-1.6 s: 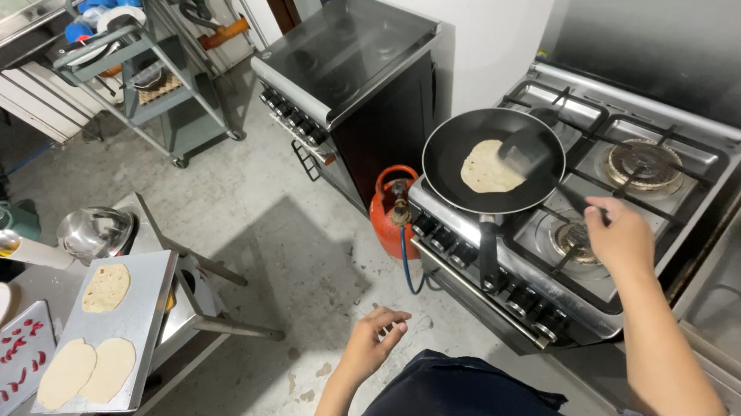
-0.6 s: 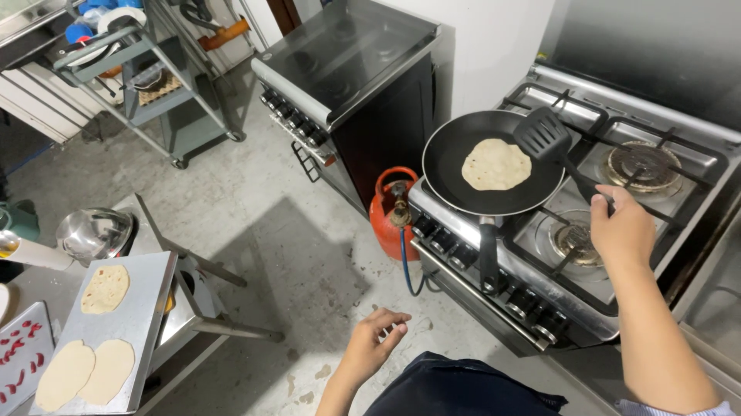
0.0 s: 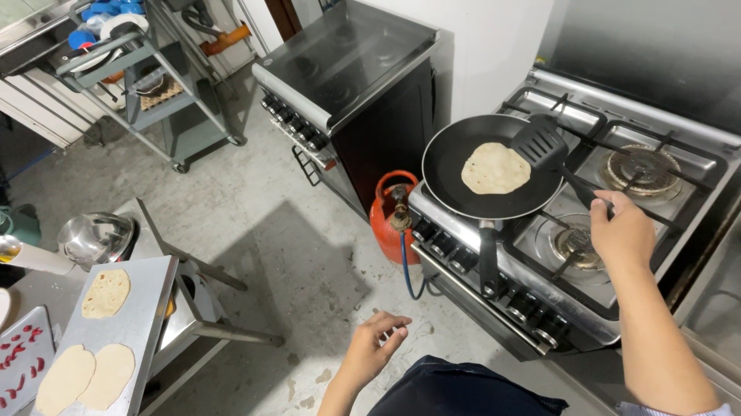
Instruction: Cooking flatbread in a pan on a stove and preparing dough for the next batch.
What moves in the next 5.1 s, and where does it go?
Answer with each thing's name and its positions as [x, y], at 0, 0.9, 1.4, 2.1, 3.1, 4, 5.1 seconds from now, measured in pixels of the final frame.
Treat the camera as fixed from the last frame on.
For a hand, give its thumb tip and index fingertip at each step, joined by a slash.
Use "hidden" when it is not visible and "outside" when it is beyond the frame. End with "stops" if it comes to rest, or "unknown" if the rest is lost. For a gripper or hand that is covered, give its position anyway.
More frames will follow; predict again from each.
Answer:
black slotted spatula: [562, 169] [535, 170] [529, 172] [528, 159] [524, 176] [571, 156] [568, 175]
right hand: [597, 202]/[598, 194] [577, 174]/[572, 171] [571, 172]/[566, 176] [562, 169]/[569, 167] [551, 186]/[556, 184] [611, 183]/[621, 181] [607, 176]/[614, 174]

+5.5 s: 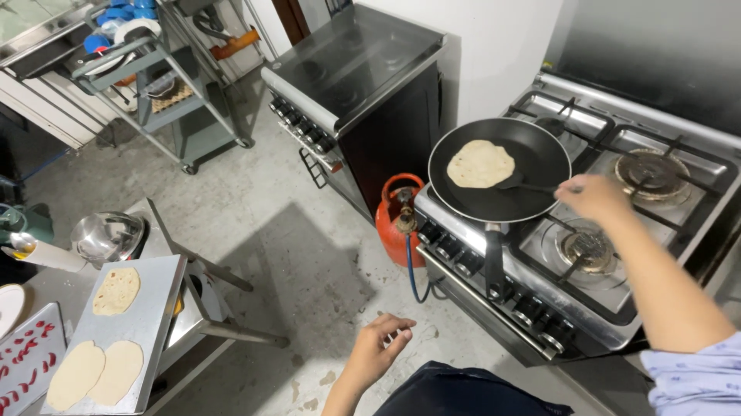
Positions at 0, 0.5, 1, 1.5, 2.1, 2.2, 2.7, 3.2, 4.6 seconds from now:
black slotted spatula: [524, 186] [501, 175] [534, 138] [571, 153] [566, 169] [563, 171] [544, 181] [556, 171] [552, 184]
round flatbread with brown spots: [480, 164] [470, 153] [508, 152] [510, 162] stops
right hand: [556, 195]/[562, 189] [521, 186]/[527, 175] [577, 195]/[571, 174] [592, 199]/[604, 183] [588, 210]/[601, 194] [586, 212]/[598, 196] [570, 217]/[578, 203] [581, 209]/[591, 194] [579, 203]/[584, 193]

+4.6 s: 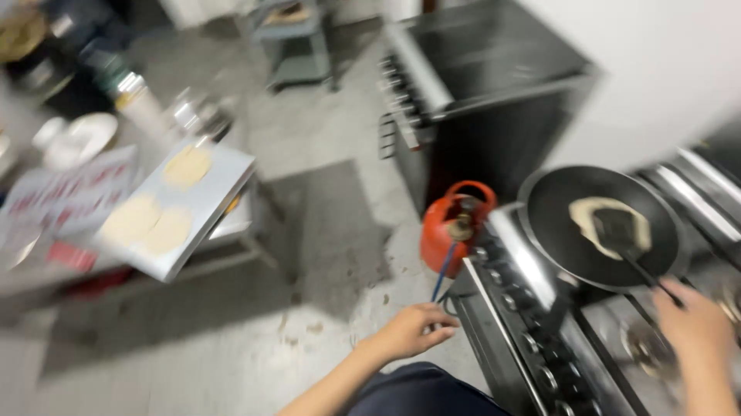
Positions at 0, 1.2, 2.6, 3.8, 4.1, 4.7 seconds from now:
black slotted spatula: [634, 260] [736, 248] [696, 261] [586, 232] [655, 235] [663, 250]
round flatbread with brown spots: [609, 226] [609, 226] [609, 226] [570, 196] [646, 189] [565, 223]
left hand: [450, 334]/[455, 326] [453, 329]/[458, 320] [445, 334]/[452, 328] [435, 334]/[442, 327] [439, 336]/[445, 329] [444, 336]/[450, 330]
right hand: [656, 291]/[665, 284] outside [706, 293]/[709, 277] [600, 254]/[605, 244] [648, 277]/[663, 261] [667, 297]/[686, 286]

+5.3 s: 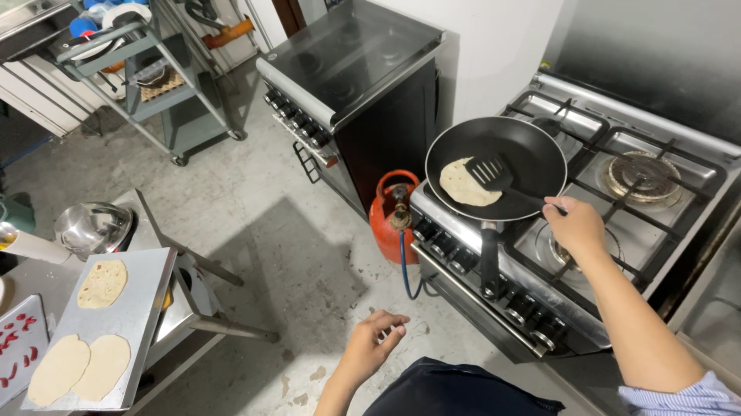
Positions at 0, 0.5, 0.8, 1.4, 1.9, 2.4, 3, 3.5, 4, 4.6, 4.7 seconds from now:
black slotted spatula: [512, 190] [515, 193] [513, 194] [537, 175] [529, 197] [516, 180] [551, 162] [525, 181] [531, 162] [560, 215] [551, 218]
round flatbread with brown spots: [469, 183] [469, 183] [469, 183] [469, 183] [467, 179] [481, 145] [483, 169] stops
left hand: [404, 331]/[408, 321] [403, 331]/[408, 322] [403, 332]/[407, 322] [396, 335]/[401, 326] [397, 335]/[402, 326] [397, 333]/[401, 325] [402, 333]/[407, 324] [398, 336]/[402, 326] [390, 336]/[395, 327] [359, 325]/[364, 317] [351, 323]/[356, 316]
right hand: [547, 207]/[548, 200] [549, 207]/[551, 204] [545, 205]/[546, 204] [560, 186]/[562, 185] [553, 198]/[560, 196] [537, 206]/[539, 196] [565, 209]/[571, 194] [544, 193]/[546, 190] [552, 169]/[555, 167] [590, 220]/[603, 215] [580, 225]/[594, 223]

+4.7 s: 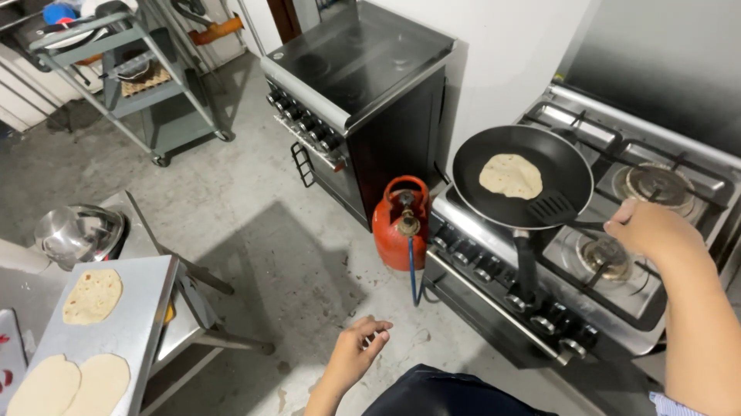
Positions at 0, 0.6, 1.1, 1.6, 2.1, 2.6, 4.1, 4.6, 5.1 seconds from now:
black slotted spatula: [575, 222] [538, 201] [531, 213] [536, 199] [542, 204] [534, 202] [538, 189] [533, 197] [534, 179]
left hand: [387, 335]/[390, 327] [360, 330]/[365, 325] [350, 332]/[356, 326] [342, 335]/[346, 328] [352, 330]/[356, 323] [373, 324]/[378, 317] stops
right hand: [607, 228]/[618, 226] [562, 222]/[572, 214] [555, 235]/[563, 229] [568, 209]/[574, 205] [571, 225]/[579, 222] [563, 210]/[569, 209] [567, 203]/[573, 200] [564, 209]/[568, 207] [560, 180]/[565, 179]

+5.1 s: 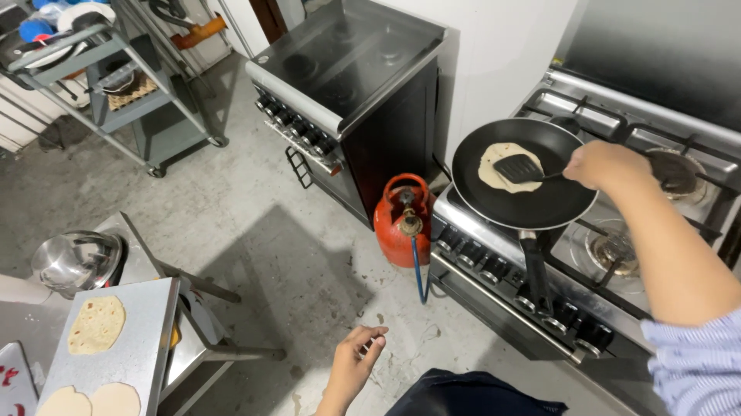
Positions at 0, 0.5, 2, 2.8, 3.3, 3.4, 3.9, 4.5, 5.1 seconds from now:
black slotted spatula: [542, 177] [529, 202] [593, 208] [567, 166] [609, 194] [606, 195] [549, 202] [568, 190] [567, 192]
round flatbread with brown spots: [509, 166] [509, 166] [509, 166] [516, 159] [500, 167] [500, 167] [500, 168] [534, 156] [522, 184]
right hand: [570, 178]/[576, 176] [561, 218]/[566, 214] [626, 216]/[632, 211] [629, 189]/[623, 186] [658, 209]/[669, 209] [649, 212]/[662, 206] [585, 219]/[590, 208] [601, 221]/[604, 210] [612, 220]/[613, 211]

